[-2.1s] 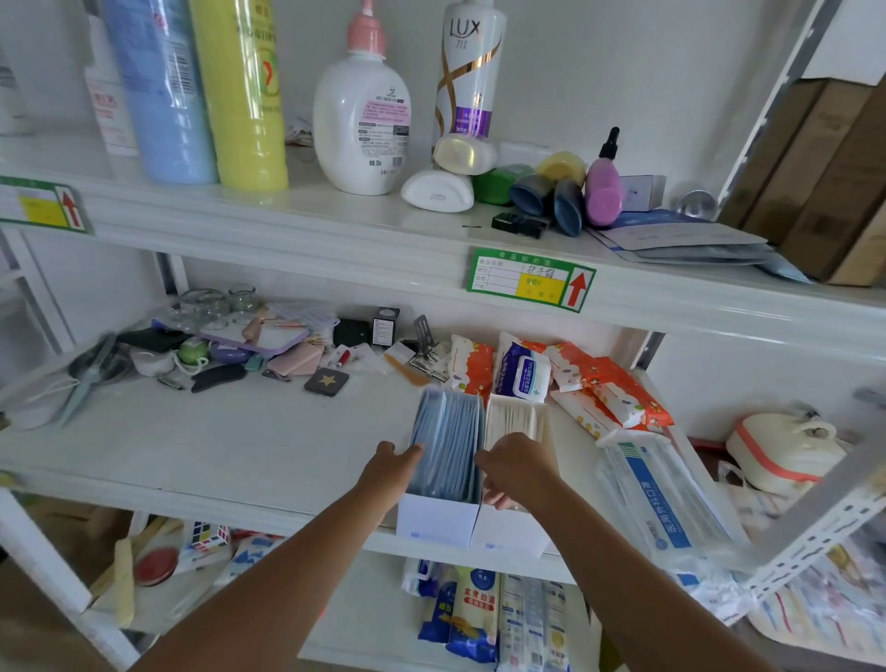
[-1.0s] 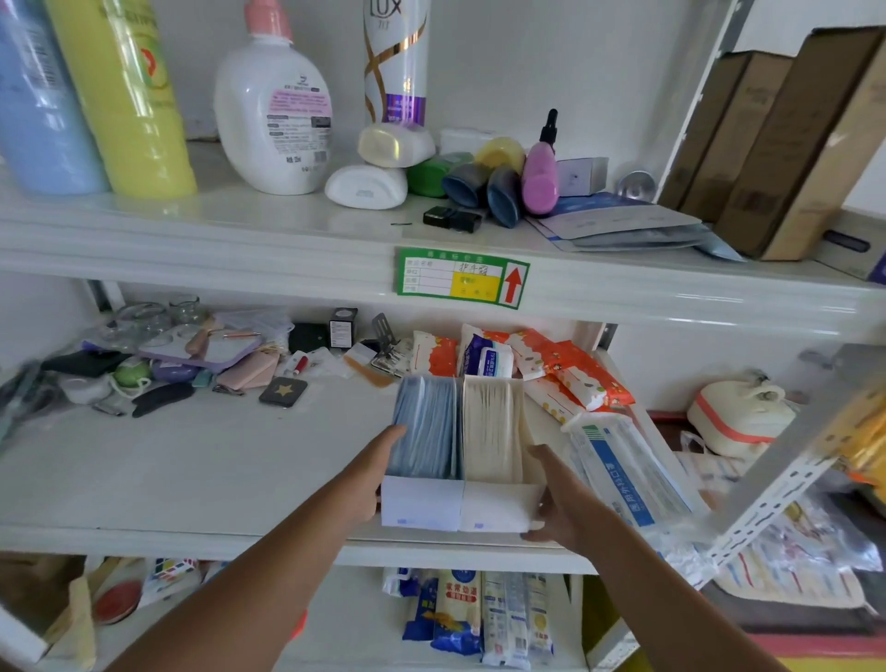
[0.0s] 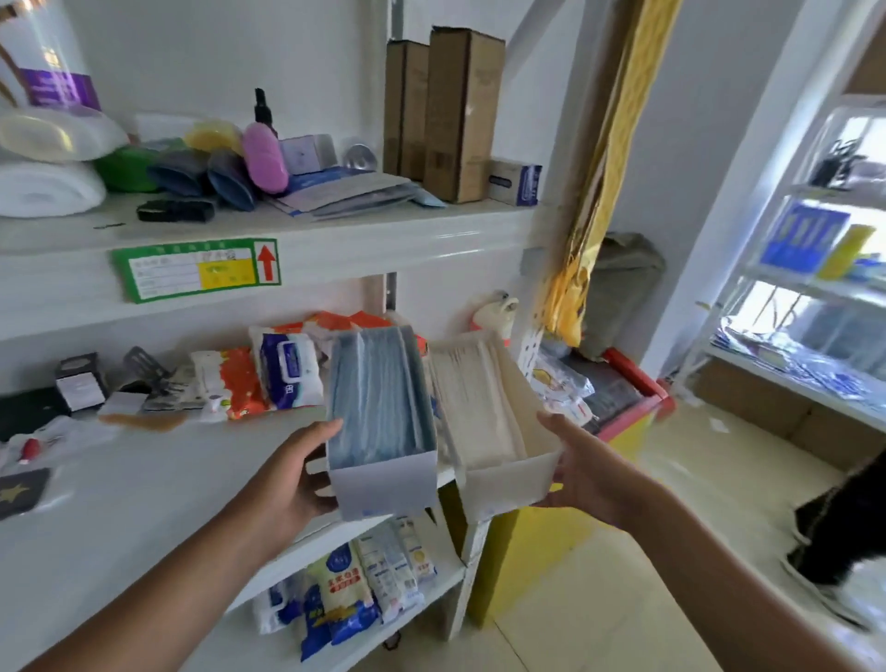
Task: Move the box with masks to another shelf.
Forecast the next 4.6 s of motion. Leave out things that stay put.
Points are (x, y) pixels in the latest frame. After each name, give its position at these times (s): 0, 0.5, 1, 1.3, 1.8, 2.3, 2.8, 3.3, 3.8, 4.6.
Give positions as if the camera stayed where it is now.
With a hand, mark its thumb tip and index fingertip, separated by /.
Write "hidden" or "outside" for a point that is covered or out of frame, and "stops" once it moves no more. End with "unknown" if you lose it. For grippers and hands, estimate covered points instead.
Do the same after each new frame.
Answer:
open box of blue masks: (381, 420) (607, 483) (728, 438) (774, 384) (793, 324) (789, 272) (796, 253) (799, 242) (803, 236) (809, 251)
open box of white masks: (489, 424) (718, 503) (845, 494) (876, 438) (868, 369) (848, 293) (850, 272) (843, 260) (846, 242) (838, 257)
left hand: (343, 424)/(356, 428) (575, 480)/(566, 475) (698, 414)/(691, 425) (760, 365)/(743, 382) (783, 305)/(777, 323) (780, 255)/(775, 270) (786, 241)/(783, 252) (792, 232)/(788, 242) (796, 227)/(789, 237) (799, 247)/(800, 251)
right hand: (531, 421)/(536, 414) (778, 524)/(743, 524) outside outside outside/(883, 395) (878, 291)/(862, 313) (875, 271)/(860, 290) (864, 258)/(855, 271) (863, 243)/(851, 253) (852, 261)/(843, 265)

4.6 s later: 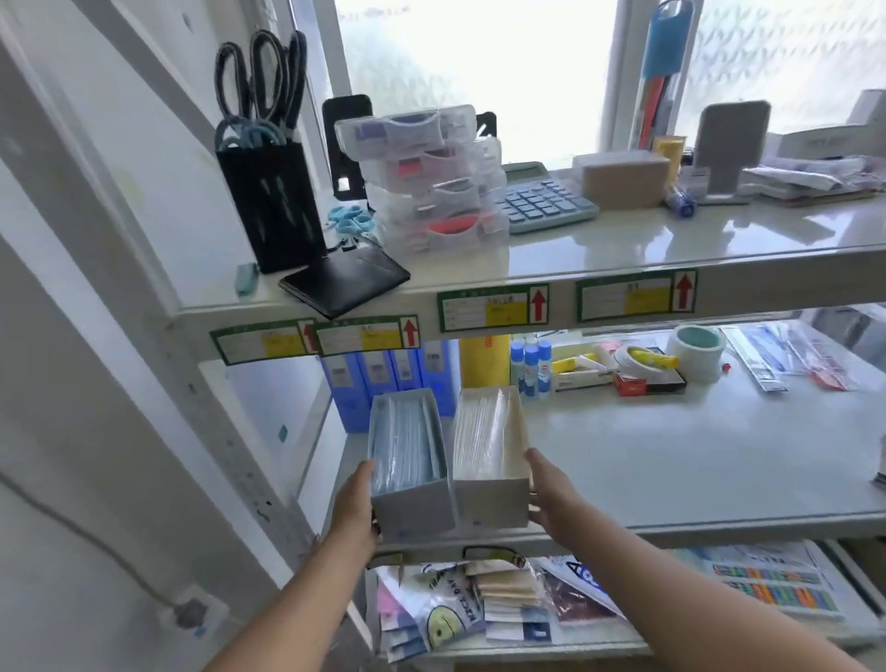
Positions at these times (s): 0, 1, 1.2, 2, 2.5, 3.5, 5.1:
left hand: (379, 465)/(389, 478) (408, 442)/(376, 440) (411, 442)/(377, 438) (407, 441)/(378, 439) (406, 442)/(378, 439) (405, 449)/(379, 442) (399, 436)/(390, 460)
right hand: (525, 450)/(512, 464) (477, 436)/(493, 422) (460, 432)/(501, 420) (483, 431)/(481, 437) (482, 437)/(487, 438) (399, 426)/(425, 425) (425, 425)/(428, 428)

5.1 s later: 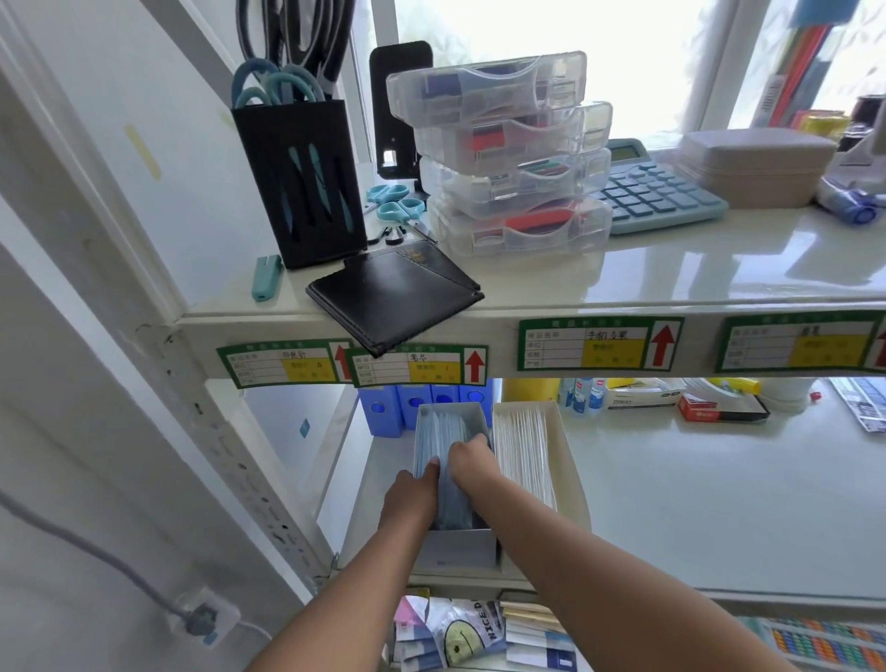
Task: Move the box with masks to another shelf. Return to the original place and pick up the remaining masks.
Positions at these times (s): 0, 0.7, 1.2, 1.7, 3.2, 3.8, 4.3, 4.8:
open box of blue masks: (454, 482) (451, 503) stops
left hand: (433, 456)/(420, 479) (414, 451)/(387, 444) (235, 651)/(198, 645) unknown
right hand: (464, 447)/(465, 448) (418, 422)/(429, 388) (317, 597)/(327, 555) unknown

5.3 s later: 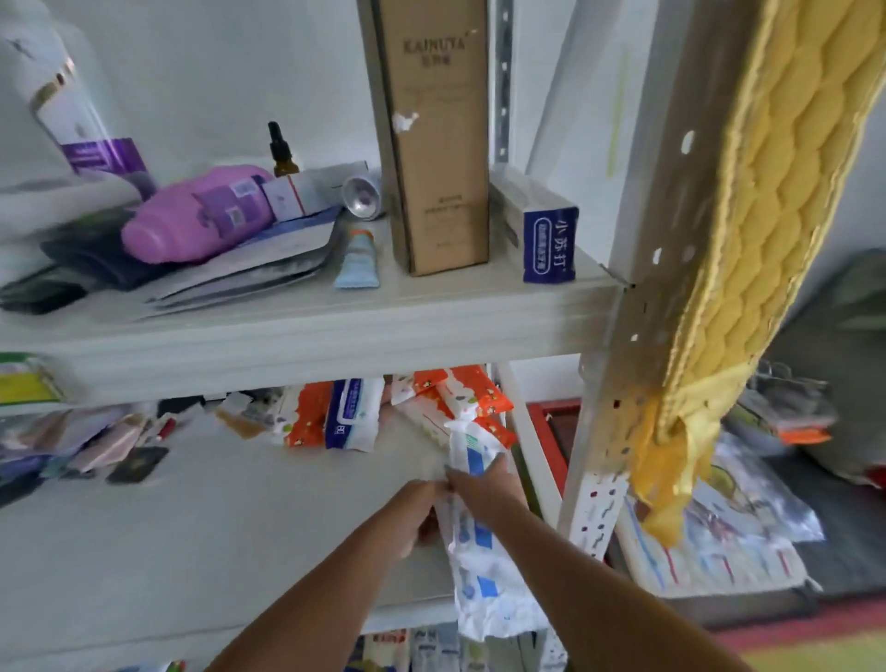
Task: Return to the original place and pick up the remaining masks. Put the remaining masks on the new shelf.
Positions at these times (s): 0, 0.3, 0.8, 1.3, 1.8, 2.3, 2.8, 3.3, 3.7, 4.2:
plastic mask pack with blue stripe: (487, 524) (457, 517) (431, 520) (432, 511) (492, 639) outside outside outside outside outside
plastic mask pack with blue stripe: hidden (426, 528) (393, 529) (393, 520) (433, 641) outside outside outside outside outside
left hand: (461, 491)/(469, 503) (447, 479)/(457, 501) (409, 483)/(432, 509) (413, 493)/(420, 477) (456, 602)/(443, 566) outside outside outside outside outside
right hand: (442, 465)/(491, 449) (444, 468)/(472, 472) (415, 475)/(439, 482) (397, 492)/(429, 481) (461, 625)/(460, 580) outside outside outside outside outside

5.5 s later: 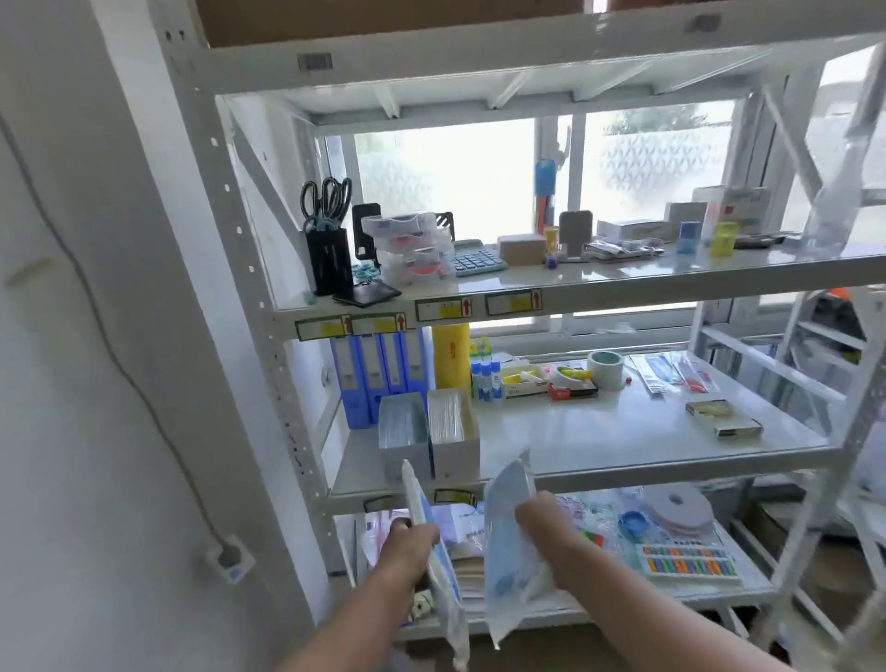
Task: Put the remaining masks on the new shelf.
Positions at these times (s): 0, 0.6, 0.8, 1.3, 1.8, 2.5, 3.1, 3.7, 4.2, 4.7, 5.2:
plastic mask pack with blue stripe: (512, 547) (503, 415) (505, 399) (507, 395) (518, 391) (523, 390) (527, 399) (519, 394) (520, 403) (519, 402) (511, 413)
plastic mask pack with blue stripe: (436, 561) (420, 414) (429, 393) (458, 383) (500, 389) (504, 392) (512, 396) (502, 406) hidden hidden hidden
left hand: (438, 535)/(430, 531) (421, 394)/(419, 397) (431, 376)/(431, 381) (457, 356)/(458, 368) (501, 356)/(516, 367) (511, 363)/(492, 379) (504, 378)/(488, 383) (511, 370)/(494, 362) (513, 389)/(512, 374) (506, 389)/(494, 398) (499, 413)/(482, 409)
right hand: (524, 516)/(519, 513) (507, 395)/(504, 392) (506, 381)/(504, 376) (507, 376)/(504, 374) (517, 376)/(513, 373) (515, 363)/(507, 372) (522, 375)/(516, 381) (516, 373)/(511, 375) (514, 395)/(516, 398) (527, 392)/(520, 393) (514, 413)/(511, 408)

